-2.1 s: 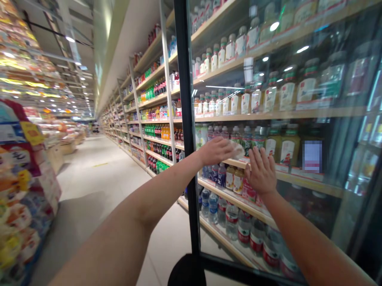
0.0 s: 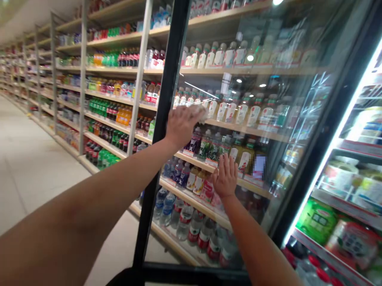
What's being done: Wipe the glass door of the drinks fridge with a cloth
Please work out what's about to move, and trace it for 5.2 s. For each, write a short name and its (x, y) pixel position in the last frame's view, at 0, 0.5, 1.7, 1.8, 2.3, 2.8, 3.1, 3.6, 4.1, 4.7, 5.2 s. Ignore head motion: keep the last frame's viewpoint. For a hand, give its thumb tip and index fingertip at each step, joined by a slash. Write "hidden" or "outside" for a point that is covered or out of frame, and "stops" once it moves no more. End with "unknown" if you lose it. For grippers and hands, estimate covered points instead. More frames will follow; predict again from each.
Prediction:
small white cloth: (201, 112) (206, 152) (201, 134) (202, 166) (205, 184) (197, 177) (192, 170) (197, 185) (194, 200) (230, 177) (220, 171)
left hand: (193, 122)/(204, 112) (198, 151)/(211, 152) (193, 145)/(203, 137) (195, 167)/(206, 164) (198, 182)/(208, 183) (189, 180)/(201, 176) (185, 175)/(197, 168) (189, 187)/(201, 183) (189, 211)/(196, 198) (186, 192)/(188, 179) (186, 193)/(189, 180)

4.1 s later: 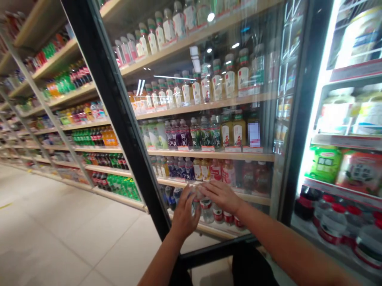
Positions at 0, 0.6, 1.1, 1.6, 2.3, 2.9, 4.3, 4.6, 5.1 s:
small white cloth: (197, 193) (224, 158) (212, 156) (211, 162) (205, 183) (214, 171) (226, 167) (220, 176) (231, 168)
left hand: (196, 204)/(197, 191) (189, 186)/(185, 175) stops
right hand: (210, 193)/(199, 187) (226, 171)/(218, 163) (217, 169)/(208, 161) (214, 175)/(206, 169) (210, 190)/(201, 188) (220, 182)/(211, 178) (230, 177)/(222, 174) (225, 184)/(217, 183) (234, 177)/(227, 176)

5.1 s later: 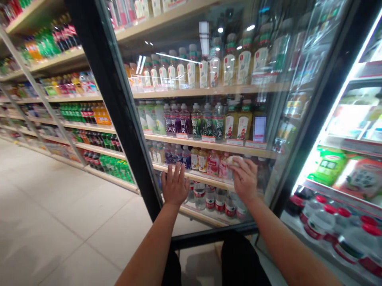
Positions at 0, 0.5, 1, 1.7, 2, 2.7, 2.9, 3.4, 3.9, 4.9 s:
small white cloth: (232, 162) (252, 156) (264, 151) (276, 168) (277, 162) (245, 150) (235, 151) (216, 162) (209, 175) (205, 180)
right hand: (235, 171)/(228, 170) (253, 165)/(245, 162) (265, 160)/(259, 154) (276, 170)/(272, 165) (276, 168)/(273, 161) (247, 158)/(239, 152) (237, 162)/(229, 156) (219, 171)/(210, 164) (215, 179)/(205, 176) (212, 184)/(201, 180)

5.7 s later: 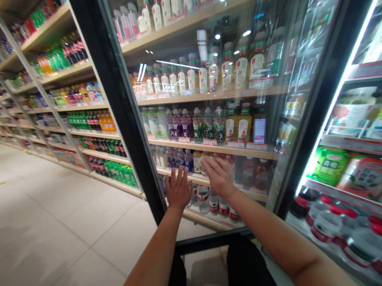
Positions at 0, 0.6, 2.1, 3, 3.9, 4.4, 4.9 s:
small white cloth: (205, 162) (190, 130) (212, 174) (192, 214) (229, 202) (257, 202) hidden
right hand: (209, 169)/(202, 158) (197, 140)/(187, 125) (216, 180)/(208, 173) (192, 218)/(190, 215) (233, 201)/(227, 198) (258, 199)/(260, 196) unknown

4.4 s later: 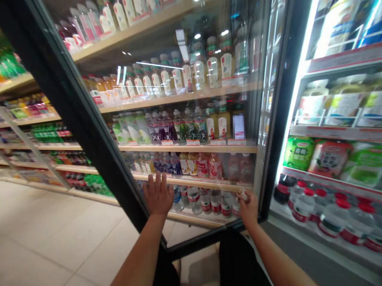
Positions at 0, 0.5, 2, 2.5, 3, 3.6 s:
small white cloth: (242, 195) hidden (180, 163) (155, 180) (177, 158) (145, 128)

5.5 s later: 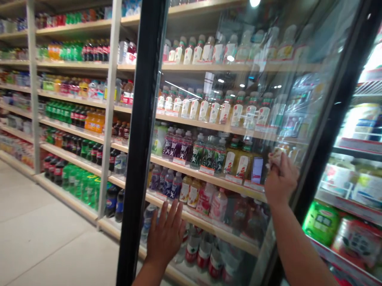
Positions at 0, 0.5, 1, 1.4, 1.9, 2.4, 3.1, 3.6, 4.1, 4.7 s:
small white cloth: (277, 157) (286, 149) (186, 158) (166, 121) (224, 114) (254, 138) hidden hidden (266, 96) (225, 106)
right hand: (275, 168)/(281, 155) (282, 155)/(288, 142) (197, 169)/(187, 153) (182, 134)/(166, 113) (232, 131)/(224, 109) (258, 148)/(257, 130) unknown

